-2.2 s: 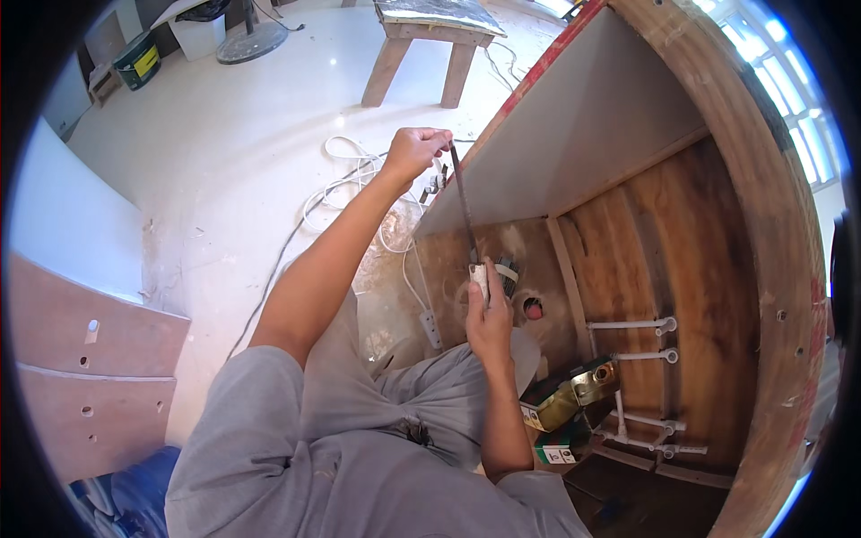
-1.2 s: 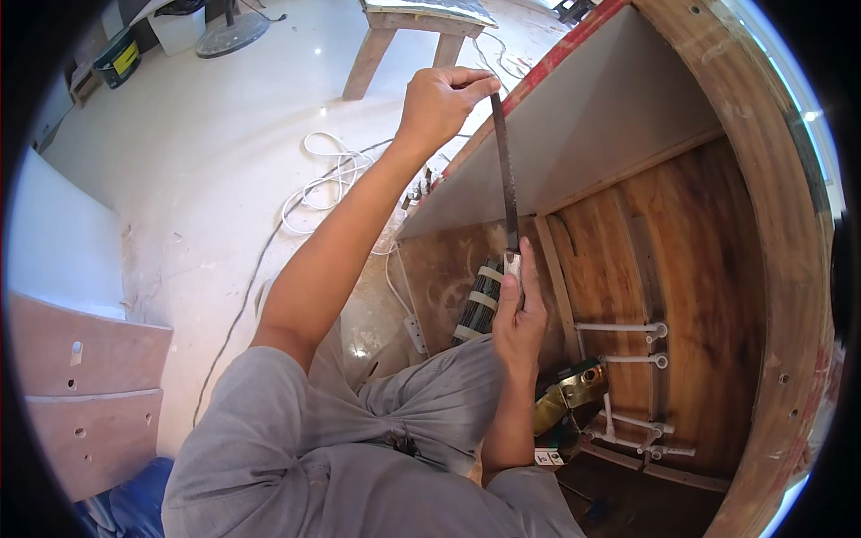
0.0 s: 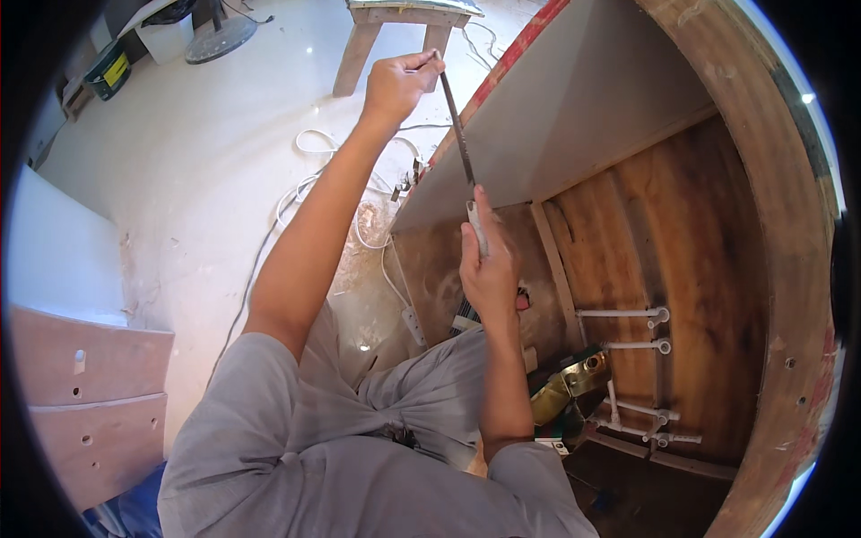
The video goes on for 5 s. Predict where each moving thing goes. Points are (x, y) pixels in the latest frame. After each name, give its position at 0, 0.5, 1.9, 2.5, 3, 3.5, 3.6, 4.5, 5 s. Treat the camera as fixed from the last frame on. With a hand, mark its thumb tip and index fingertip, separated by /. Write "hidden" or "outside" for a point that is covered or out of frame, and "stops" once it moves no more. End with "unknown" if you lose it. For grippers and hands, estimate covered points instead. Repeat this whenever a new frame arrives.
flat metal file with white handle: (467, 165) (466, 193) (430, 178) (427, 182) (406, 189) (427, 208) (443, 213) (456, 207) (438, 205)
left hand: (453, 59)/(442, 52) (452, 92)/(444, 84) (425, 96)/(417, 91) (419, 99)/(410, 95) (399, 112)/(390, 112) (414, 125)/(407, 123) (435, 123)/(426, 121) (440, 113)/(432, 111) (431, 110)/(428, 113)
right hand: (477, 229)/(490, 194) (469, 252)/(478, 220) (433, 233)/(443, 207) (428, 233)/(437, 209) (415, 235)/(420, 211) (430, 257)/(437, 231) (443, 267)/(453, 240) (453, 260)/(463, 231) (449, 259)/(457, 230)

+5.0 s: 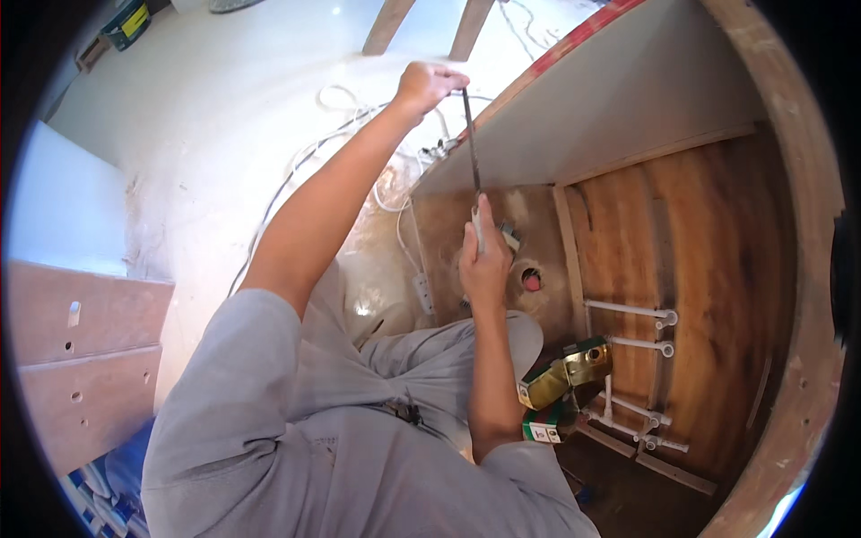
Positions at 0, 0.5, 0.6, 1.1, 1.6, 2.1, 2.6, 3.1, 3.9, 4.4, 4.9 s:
flat metal file with white handle: (475, 172) (485, 175) (500, 187) (500, 191) (468, 170) (512, 184) (530, 174) (486, 146) (463, 163) (492, 189) (481, 174)
left hand: (479, 76)/(475, 78) (480, 71)/(473, 72) (496, 72)/(488, 73) (496, 85)/(492, 86) (468, 81)/(463, 82) (503, 75)/(497, 76) (525, 57)/(519, 57) (484, 48)/(478, 52) (457, 79)/(452, 80) (482, 88)/(477, 89) (475, 87)/(468, 86)
right hand: (480, 229)/(493, 201) (483, 236)/(487, 214) (497, 242)/(482, 223) (504, 239)/(503, 219) (478, 224)/(483, 206) (508, 242)/(512, 223) (524, 238)/(527, 220) (503, 216)/(512, 188) (471, 215)/(479, 193) (492, 240)/(501, 216) (484, 228)/(493, 206)

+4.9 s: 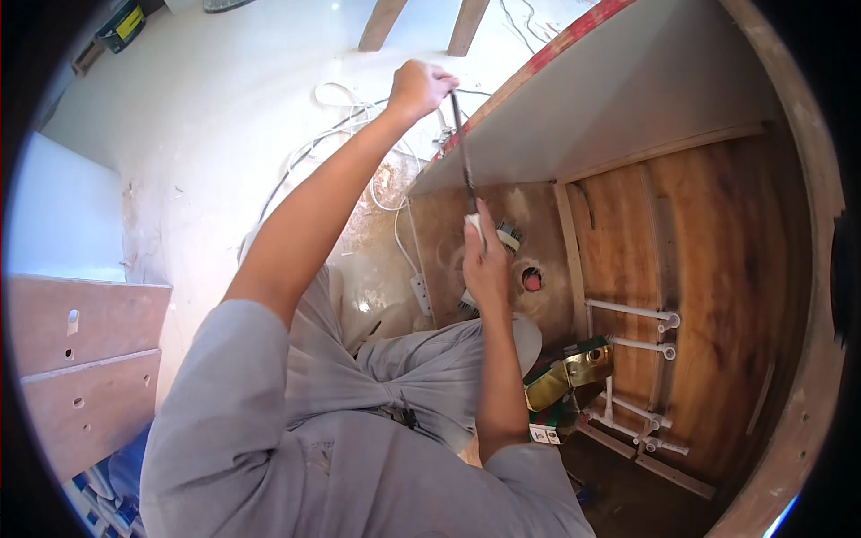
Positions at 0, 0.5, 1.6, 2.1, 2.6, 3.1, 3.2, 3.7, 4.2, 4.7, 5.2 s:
flat metal file with white handle: (467, 172) (466, 175) (471, 193) (449, 179) (473, 194) (489, 181) (449, 167) (472, 173) (494, 162) (558, 154) (557, 159)
left hand: (458, 82)/(451, 82) (462, 80)/(457, 81) (460, 98)/(454, 100) (440, 95)/(435, 98) (458, 101)/(452, 103) (476, 76)/(468, 79) (441, 80)/(436, 84) (460, 76)/(454, 80) (488, 43)/(483, 46) (542, 16)/(538, 13) (547, 28)/(541, 14)
right hand: (471, 229)/(481, 205) (479, 232)/(490, 206) (474, 239)/(483, 215) (456, 229)/(467, 205) (469, 242)/(477, 219) (491, 235)/(500, 210) (465, 221)/(475, 197) (480, 225)/(490, 200) (507, 235)/(520, 204) (547, 240)/(561, 205) (548, 235)/(562, 204)

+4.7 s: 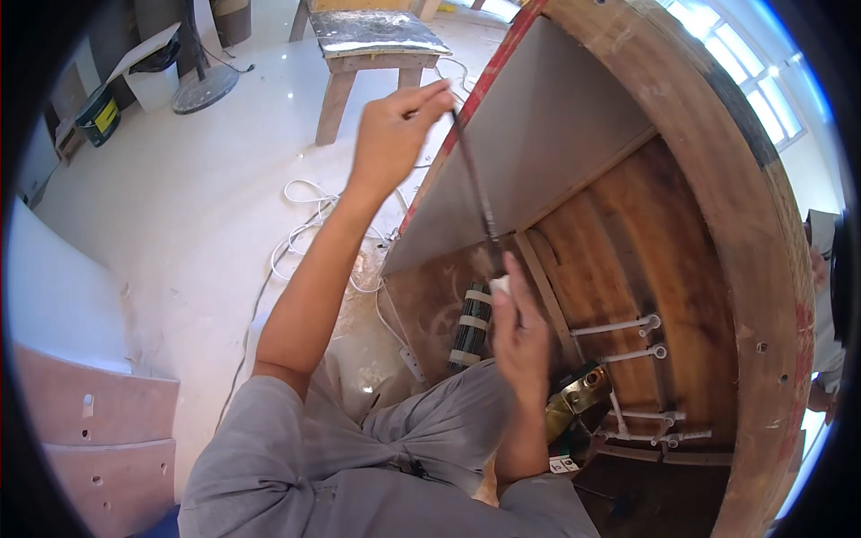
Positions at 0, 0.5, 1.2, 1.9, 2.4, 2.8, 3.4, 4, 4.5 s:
flat metal file with white handle: (486, 213) (486, 217) (445, 245) (428, 265) (426, 267) (441, 245) (423, 251) (424, 271) (418, 280)
left hand: (446, 97)/(446, 93) (451, 109)/(449, 92) (423, 145)/(417, 146) (398, 191)/(395, 192) (403, 191)/(399, 190) (405, 228)/(399, 222) (342, 221)/(337, 220) (393, 199)/(393, 201) (397, 203)/(395, 204)
right hand: (494, 287)/(502, 254) (495, 283)/(503, 253) (453, 292)/(459, 266) (437, 308)/(442, 284) (433, 309)/(440, 285) (455, 302)/(460, 276) (444, 303)/(450, 279) (440, 314)/(441, 290) (431, 324)/(436, 298)

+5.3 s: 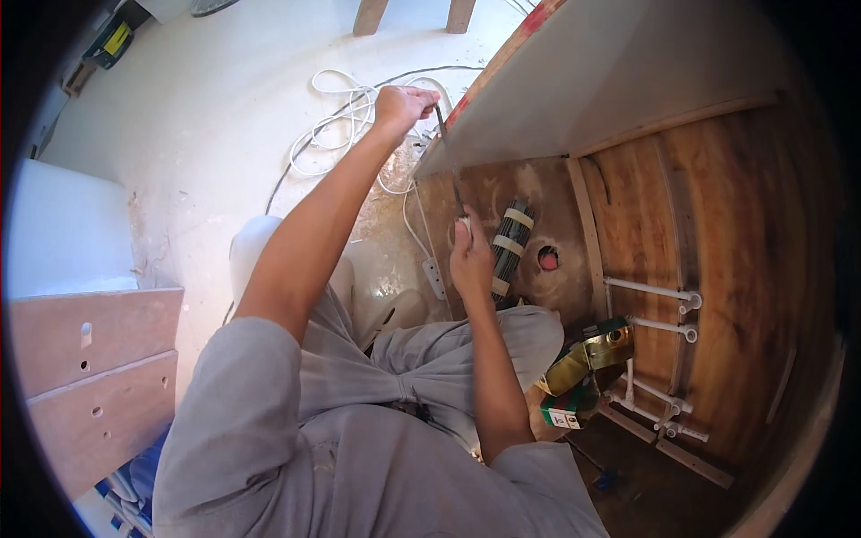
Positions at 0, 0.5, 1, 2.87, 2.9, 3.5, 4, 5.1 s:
flat metal file with white handle: (452, 175) (455, 175) (451, 169) (471, 162) (467, 160) (441, 149) (432, 149) (443, 164)
left hand: (439, 91)/(435, 95) (449, 88)/(445, 93) (443, 83)/(438, 89) (456, 66)/(450, 71) (448, 65)/(443, 70) (428, 66)/(422, 73) (427, 67)/(422, 73) (437, 87)/(432, 92)
right hand: (459, 220)/(467, 206) (459, 226)/(465, 211) (459, 220)/(466, 205) (471, 209)/(475, 196) (467, 204)/(471, 192) (453, 194)/(459, 182) (444, 191)/(450, 180) (450, 206)/(457, 195)

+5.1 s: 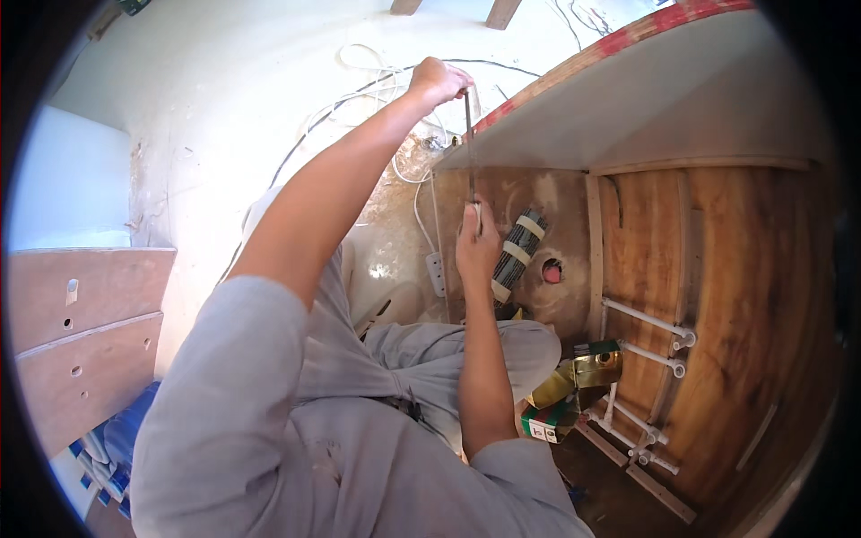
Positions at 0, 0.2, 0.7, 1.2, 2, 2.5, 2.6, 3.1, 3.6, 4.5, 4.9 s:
flat metal file with white handle: (471, 163) (482, 182) (482, 168) (479, 172) (492, 157) (495, 161) (483, 156) (520, 176) (560, 182) (599, 163) (559, 166)
left hand: (479, 82)/(472, 86) (492, 87)/(484, 90) (490, 77)/(483, 82) (485, 78)/(476, 86) (493, 50)/(493, 53) (491, 68)/(490, 69) (482, 68)/(482, 70) (511, 66)/(509, 66) (547, 48)/(543, 45) (611, 12)/(591, 7) (556, 36)/(539, 38)
right hand: (472, 207)/(479, 196) (476, 227)/(483, 215) (481, 215)/(488, 204) (479, 218)/(487, 207) (493, 224)/(507, 204) (495, 224)/(514, 195) (488, 221)/(507, 192) (509, 244)/(526, 213) (541, 254)/(558, 223) (581, 241)/(600, 207) (546, 238)/(565, 206)

